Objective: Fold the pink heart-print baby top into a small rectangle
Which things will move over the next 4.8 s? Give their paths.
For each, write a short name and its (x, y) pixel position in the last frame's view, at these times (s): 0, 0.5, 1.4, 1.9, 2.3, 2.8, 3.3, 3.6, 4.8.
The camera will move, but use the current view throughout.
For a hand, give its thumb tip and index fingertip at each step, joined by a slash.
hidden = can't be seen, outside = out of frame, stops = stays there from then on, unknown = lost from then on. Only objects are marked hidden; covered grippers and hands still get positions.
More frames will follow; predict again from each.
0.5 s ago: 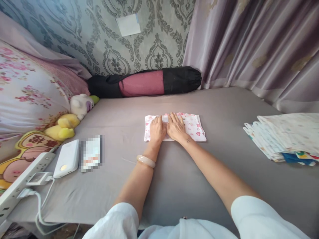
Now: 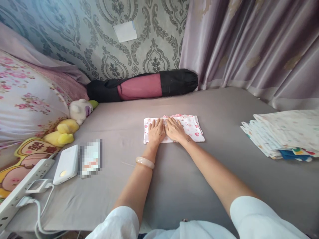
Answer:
pink heart-print baby top: (173, 129) (173, 129) (174, 130) (173, 129) (172, 122) (175, 118) (175, 133) stops
left hand: (163, 126)/(162, 120) (160, 121)/(160, 123) (157, 124)/(156, 121) (156, 120)/(155, 118) (152, 114)/(152, 113) (151, 116)/(154, 115) (150, 141)/(158, 137) (148, 142)/(157, 139) (173, 128)/(171, 123)
right hand: (167, 125)/(166, 119) (181, 122)/(176, 118) (188, 119)/(188, 117) (192, 116)/(191, 114) (200, 110)/(196, 108) (205, 114)/(198, 114) (206, 139)/(193, 135) (204, 141)/(191, 139) (176, 130)/(173, 123)

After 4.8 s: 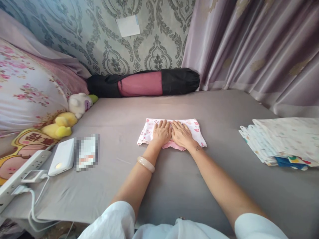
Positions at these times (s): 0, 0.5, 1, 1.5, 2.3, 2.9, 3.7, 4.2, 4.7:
left hand: (171, 128)/(169, 122) (163, 126)/(161, 121) (155, 124)/(153, 121) (154, 124)/(152, 120) (166, 127)/(162, 122) (171, 128)/(168, 123) (146, 124)/(149, 123) (139, 123)/(141, 121) (137, 122)/(139, 121)
right hand: (173, 130)/(171, 123) (180, 127)/(181, 121) (188, 125)/(192, 121) (188, 125)/(191, 120) (181, 128)/(183, 122) (175, 130)/(176, 123) (165, 127)/(168, 121) (162, 127)/(165, 121) (158, 128)/(162, 122)

